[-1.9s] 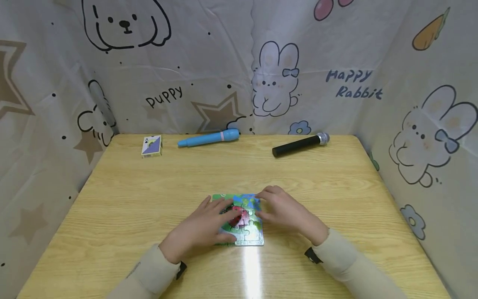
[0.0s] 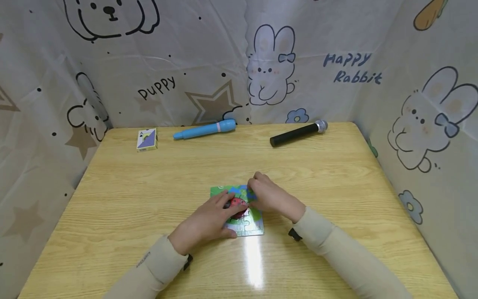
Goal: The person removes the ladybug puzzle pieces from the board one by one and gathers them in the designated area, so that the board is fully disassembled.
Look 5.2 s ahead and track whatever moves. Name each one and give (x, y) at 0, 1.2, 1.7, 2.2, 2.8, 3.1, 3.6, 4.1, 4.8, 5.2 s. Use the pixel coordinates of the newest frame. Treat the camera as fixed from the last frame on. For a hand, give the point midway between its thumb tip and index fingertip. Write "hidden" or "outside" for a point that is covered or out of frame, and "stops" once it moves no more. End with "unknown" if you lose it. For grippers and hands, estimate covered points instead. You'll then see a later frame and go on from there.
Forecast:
blue and green corner puzzle piece: (250, 194) (268, 185) (313, 179) (319, 178) stops
left hand: (242, 218) (241, 218) (241, 218) (241, 218) (241, 218) (241, 218) (239, 220) (234, 222) stops
right hand: (248, 197) (267, 182) (310, 176) (316, 175) (313, 175) (291, 174) (246, 194) (234, 199) stops

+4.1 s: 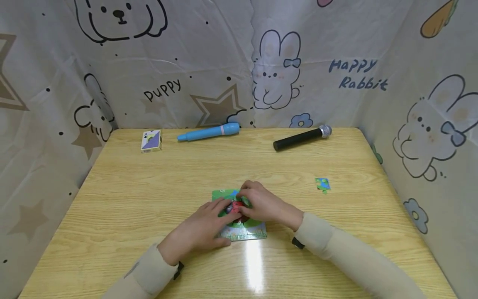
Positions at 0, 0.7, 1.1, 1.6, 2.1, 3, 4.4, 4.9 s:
blue, green and red edge puzzle piece: (236, 198) (236, 197) (237, 196) (237, 196) (237, 197) (242, 195) (296, 184) (295, 183)
right hand: (237, 202) (237, 200) (236, 198) (234, 198) (234, 198) (245, 193) (295, 183) (294, 183)

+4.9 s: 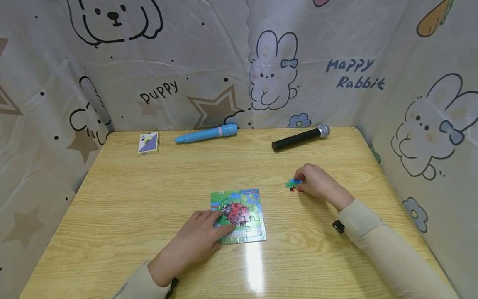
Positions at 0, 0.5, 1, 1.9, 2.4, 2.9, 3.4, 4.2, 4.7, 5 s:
green corner puzzle piece: (221, 202) (221, 202) (221, 202) (221, 202) (221, 202) (221, 201) (221, 200) (233, 198) (261, 188) (269, 187)
right hand: (293, 184) (282, 179) (252, 189) (229, 208) (226, 207) (227, 203) (226, 203) (233, 193) (260, 184) (268, 183)

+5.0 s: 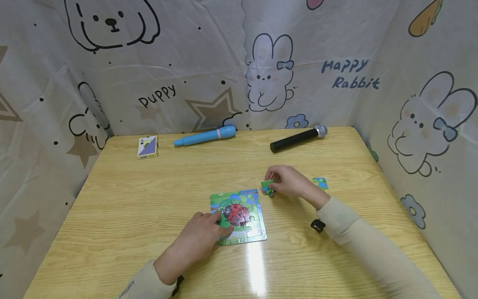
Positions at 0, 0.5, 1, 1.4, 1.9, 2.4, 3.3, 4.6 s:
left hand: (227, 237) (227, 237) (227, 236) (227, 237) (230, 232) (232, 232) (236, 234) (237, 236)
right hand: (266, 183) (265, 183) (264, 183) (264, 184) (256, 193) (248, 221) (249, 217) (250, 213)

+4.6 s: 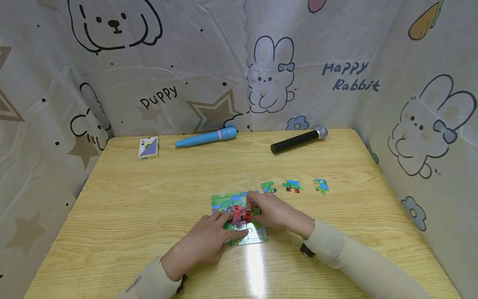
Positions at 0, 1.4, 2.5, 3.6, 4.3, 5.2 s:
red and green edge puzzle piece: (250, 214) (254, 215) (287, 204) (324, 205) stops
right hand: (251, 214) (253, 215) (285, 202) (319, 203) (312, 198) (262, 205)

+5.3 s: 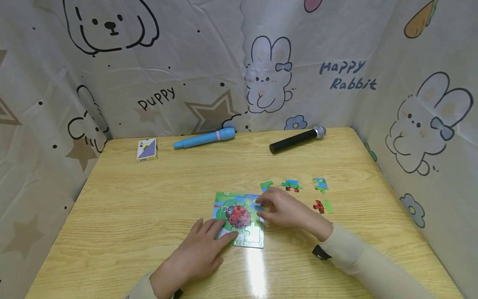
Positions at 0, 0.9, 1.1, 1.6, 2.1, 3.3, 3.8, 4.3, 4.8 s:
red ladybug center puzzle piece: (237, 218) (236, 216) (237, 216) (237, 216) (237, 215) (243, 210) (238, 211) (238, 213) (242, 209)
right hand: (257, 207) (236, 213) (236, 213) (237, 213) (237, 212) (240, 207) (236, 208) (234, 209) (239, 202)

